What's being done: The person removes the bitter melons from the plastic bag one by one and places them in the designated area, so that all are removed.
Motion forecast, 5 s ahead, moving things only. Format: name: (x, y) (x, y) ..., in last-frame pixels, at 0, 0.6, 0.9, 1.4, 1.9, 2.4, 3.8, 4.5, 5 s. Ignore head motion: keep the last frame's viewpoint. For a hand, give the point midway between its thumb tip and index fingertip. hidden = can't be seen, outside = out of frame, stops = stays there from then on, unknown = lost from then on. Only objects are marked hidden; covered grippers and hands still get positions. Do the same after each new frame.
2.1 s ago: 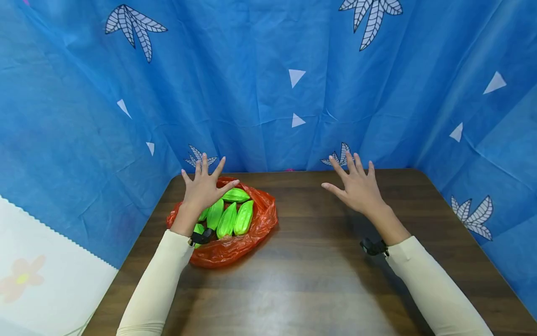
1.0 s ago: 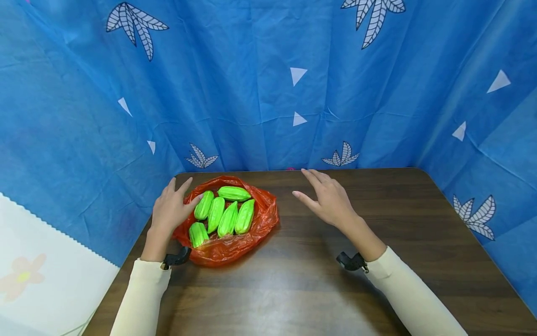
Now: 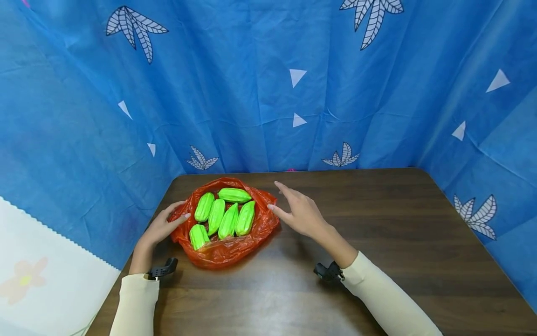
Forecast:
right hand: (272, 195) (254, 204) (250, 205) (247, 209) (244, 210) (241, 213) (244, 216) stops

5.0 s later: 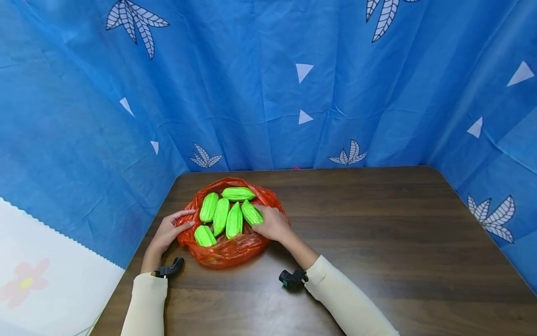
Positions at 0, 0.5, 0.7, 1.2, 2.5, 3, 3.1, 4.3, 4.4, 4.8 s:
green bitter melon: (253, 215) (255, 212) (256, 210) (262, 203) (292, 185) (305, 182) (310, 182) (346, 180) (349, 181) (355, 184)
right hand: (251, 217) (255, 213) (256, 211) (260, 204) (293, 185) (307, 180) (311, 180) (351, 179) (354, 179) (360, 182)

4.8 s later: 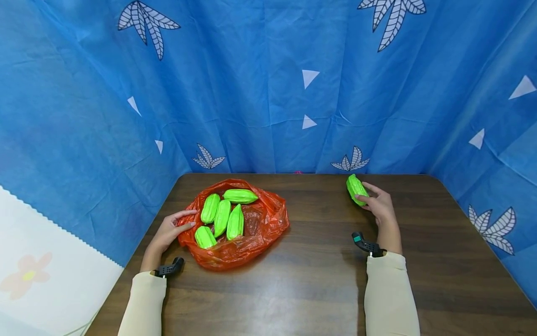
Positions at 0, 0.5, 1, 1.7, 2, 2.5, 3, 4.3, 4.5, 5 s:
right hand: (361, 189) (362, 189) (362, 190) (365, 189) (369, 182) (350, 178) (337, 173) (270, 201) (263, 208) (245, 216)

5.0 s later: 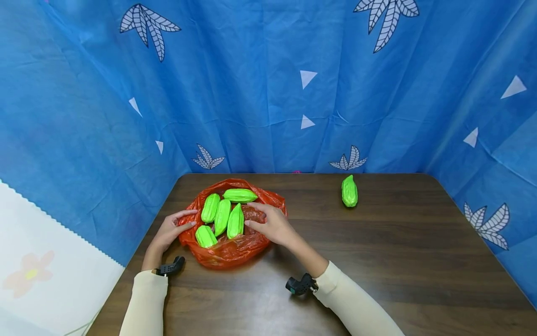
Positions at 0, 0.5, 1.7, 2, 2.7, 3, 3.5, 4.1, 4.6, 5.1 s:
green bitter melon: (235, 222) (235, 222) (235, 221) (235, 220) (237, 217) (238, 215) (242, 211) (253, 207) (266, 202) (278, 197)
right hand: (245, 214) (235, 222) (226, 226) (228, 227) (230, 222) (232, 219) (237, 215) (250, 210) (264, 203) (277, 198)

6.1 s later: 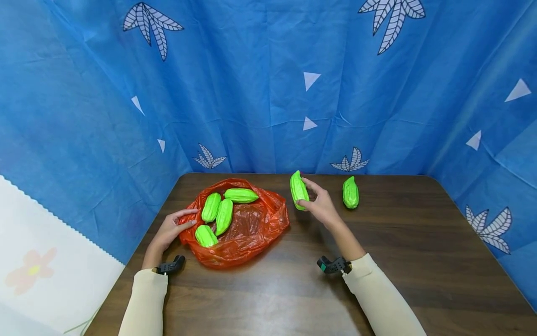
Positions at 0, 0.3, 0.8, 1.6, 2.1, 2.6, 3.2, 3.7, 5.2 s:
green bitter melon: (299, 191) (305, 190) (313, 189) (320, 192) stops
right hand: (300, 190) (305, 188) (314, 187) (322, 190) (324, 191) (326, 192) (327, 188) (317, 180) (232, 219)

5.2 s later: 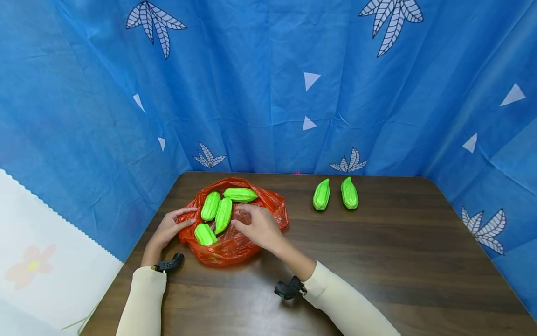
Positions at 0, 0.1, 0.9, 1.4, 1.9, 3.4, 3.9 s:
green bitter melon: (206, 235) (206, 235) (206, 235) (204, 235) (204, 235) (210, 223) (219, 211)
right hand: (231, 217) (226, 220) (203, 237) (199, 240) (200, 239) (209, 225) (218, 212)

